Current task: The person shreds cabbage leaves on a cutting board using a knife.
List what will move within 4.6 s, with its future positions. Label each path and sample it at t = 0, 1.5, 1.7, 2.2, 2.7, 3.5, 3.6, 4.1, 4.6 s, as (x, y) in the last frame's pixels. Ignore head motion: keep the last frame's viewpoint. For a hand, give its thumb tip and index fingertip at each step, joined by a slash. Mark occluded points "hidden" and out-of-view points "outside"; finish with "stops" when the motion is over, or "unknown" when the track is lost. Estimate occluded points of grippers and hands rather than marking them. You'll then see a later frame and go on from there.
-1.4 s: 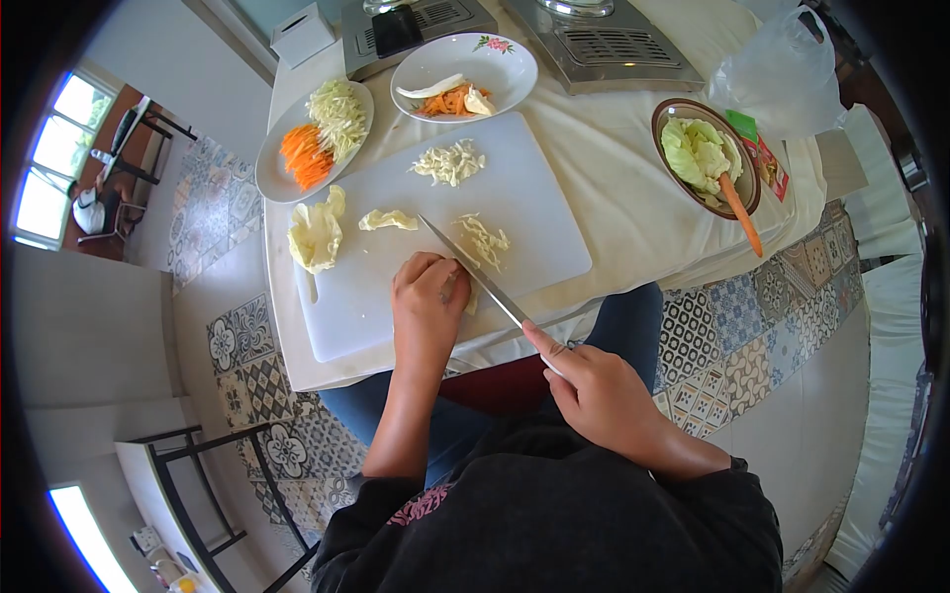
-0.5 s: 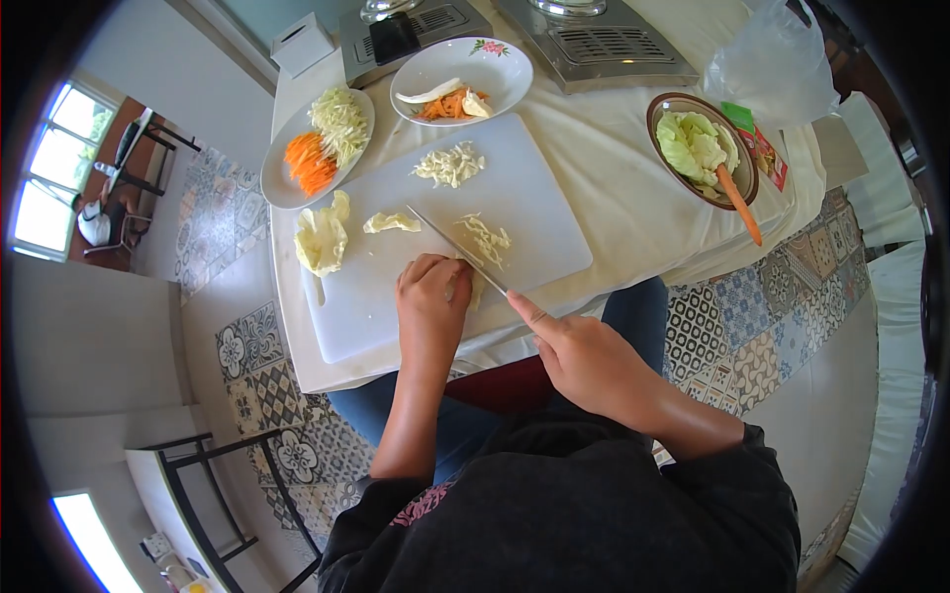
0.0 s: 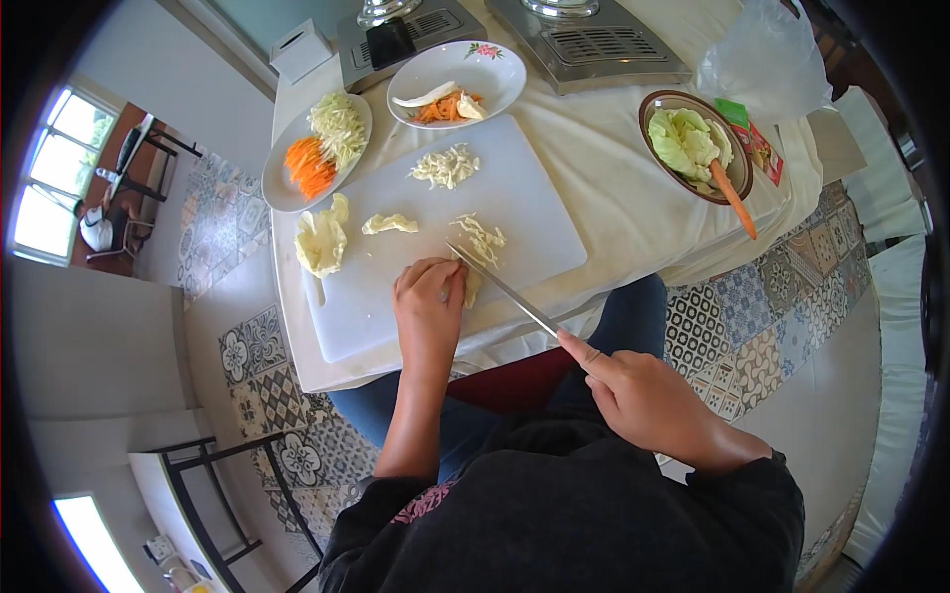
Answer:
kitchen knife with white handle: (517, 299) (519, 305) (518, 307) (473, 270) (527, 307) (509, 294) (509, 295) (527, 308) (477, 268)
right hand: (593, 386)/(565, 333) (590, 395)/(568, 335) (587, 395)/(565, 335) (540, 348)/(512, 298) (608, 388)/(578, 335) (584, 380)/(556, 323) (582, 379)/(555, 324) (602, 397)/(577, 337) (545, 344)/(518, 294)

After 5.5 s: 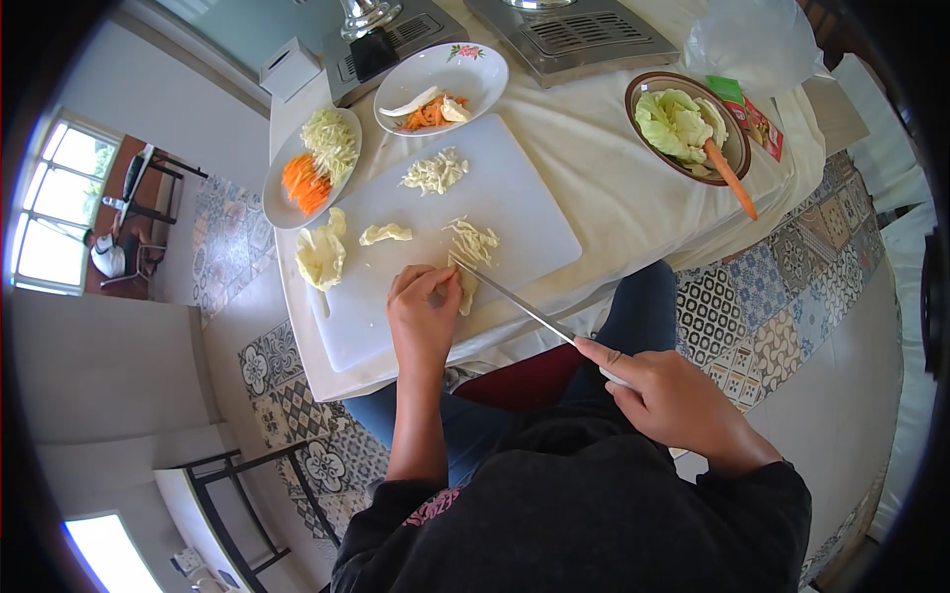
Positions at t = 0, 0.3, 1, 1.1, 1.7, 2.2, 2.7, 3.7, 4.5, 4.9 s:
kitchen knife with white handle: (525, 308) (525, 296) (506, 300) (509, 302) (472, 276) (516, 308) (526, 286) (527, 291) (504, 294) (500, 288)
left hand: (455, 278)/(449, 271) (455, 275)/(449, 269) (452, 276)/(448, 269) (451, 275)/(448, 269) (452, 279)/(448, 273) (451, 275)/(447, 270) (446, 311)/(453, 273) (457, 259)/(454, 232) (468, 291)/(462, 278) (465, 286)/(460, 272)
right hand: (616, 391)/(581, 337) (608, 385)/(579, 328) (586, 379)/(555, 324) (593, 380)/(561, 327) (545, 340)/(512, 295) (596, 393)/(565, 338) (613, 370)/(580, 315) (616, 371)/(579, 320) (584, 373)/(554, 319) (577, 363)/(547, 310)

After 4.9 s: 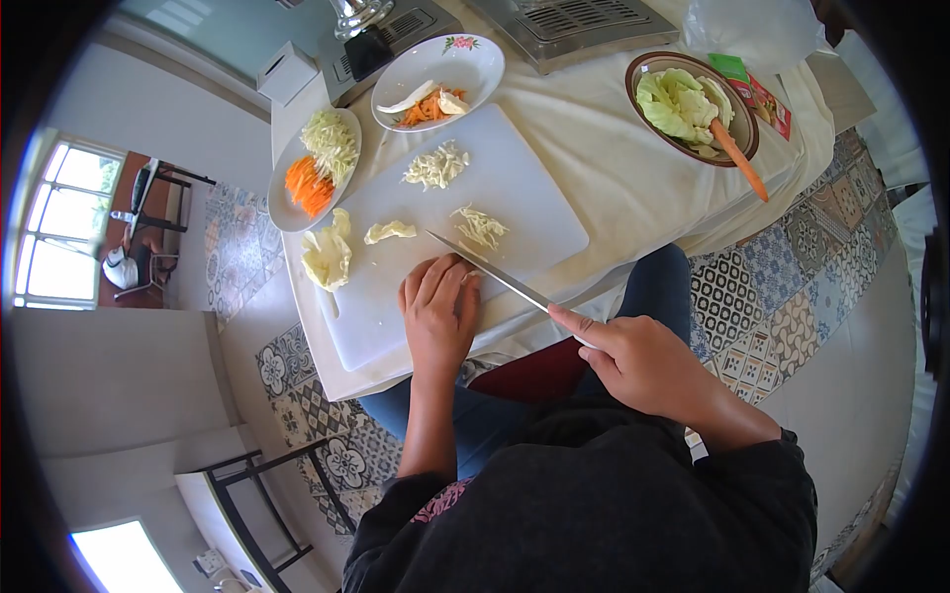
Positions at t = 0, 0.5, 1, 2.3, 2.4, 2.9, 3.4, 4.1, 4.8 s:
kitchen knife with white handle: (505, 282) (514, 286) (503, 279) (502, 272) (499, 273) (501, 274) (485, 268) (523, 289) (509, 284)
right hand: (587, 356)/(553, 302) (594, 369)/(566, 313) (587, 356)/(555, 305) (591, 346)/(554, 291) (585, 347)/(550, 294) (590, 343)/(553, 289) (569, 336)/(536, 284) (613, 363)/(576, 311) (594, 364)/(562, 307)

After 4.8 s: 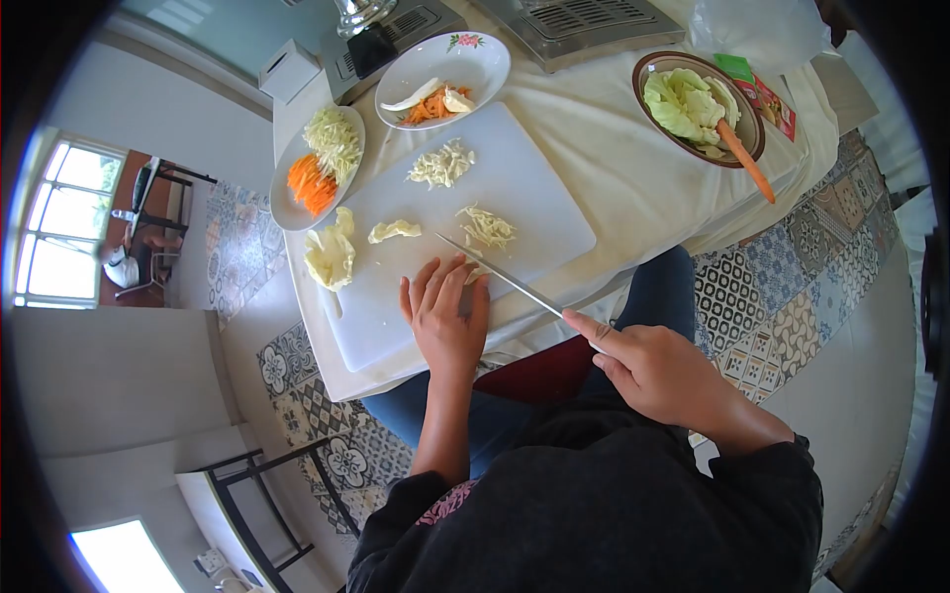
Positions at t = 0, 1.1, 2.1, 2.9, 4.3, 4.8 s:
kitchen knife with white handle: (517, 285) (489, 271) (556, 276) (507, 287) (480, 271) (511, 287)
right hand: (602, 366)/(570, 308) (563, 341)/(535, 291) (624, 358)/(597, 297) (596, 361)/(560, 307) (551, 337)/(522, 289) (596, 362)/(563, 310)

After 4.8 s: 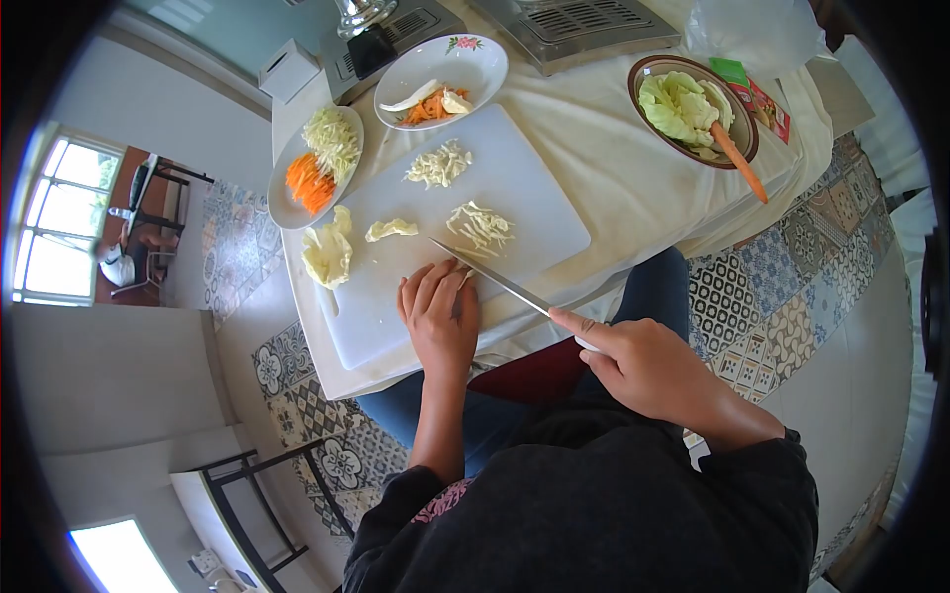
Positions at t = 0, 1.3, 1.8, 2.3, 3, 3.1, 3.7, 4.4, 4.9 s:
kitchen knife with white handle: (506, 285) (515, 278) (496, 278) (517, 291) (496, 276) (500, 276) (492, 271) (505, 286) (486, 274)
right hand: (590, 358)/(558, 307) (590, 357)/(563, 298) (572, 358)/(545, 301) (591, 375)/(566, 316) (574, 344)/(539, 296) (580, 345)/(546, 293) (574, 347)/(538, 288) (600, 368)/(553, 307) (570, 349)/(526, 296)

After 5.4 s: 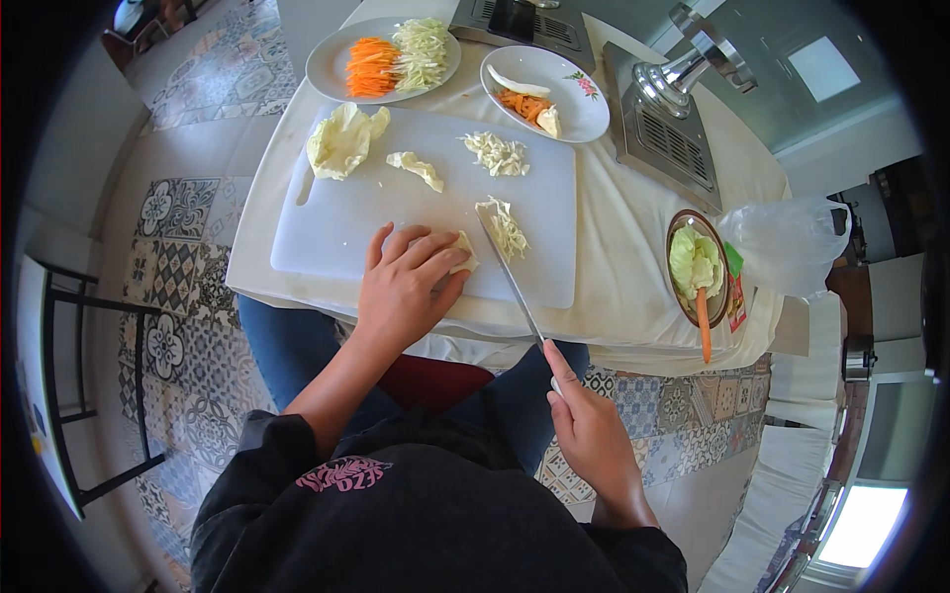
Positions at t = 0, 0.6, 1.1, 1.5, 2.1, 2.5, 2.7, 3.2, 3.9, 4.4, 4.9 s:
kitchen knife with white handle: (518, 295) (511, 292) (491, 294) (488, 291) (512, 314) (523, 331) (505, 311) (513, 301) (496, 297) (515, 330) (489, 284)
right hand: (549, 400)/(554, 338) (538, 368)/(548, 362) (512, 375)/(531, 373) (505, 374)/(534, 374) (529, 382)/(554, 381) (551, 417)/(573, 410) (519, 375)/(543, 376) (534, 376)/(555, 379) (517, 376)/(538, 377) (531, 399)/(551, 394) (511, 359)/(533, 358)

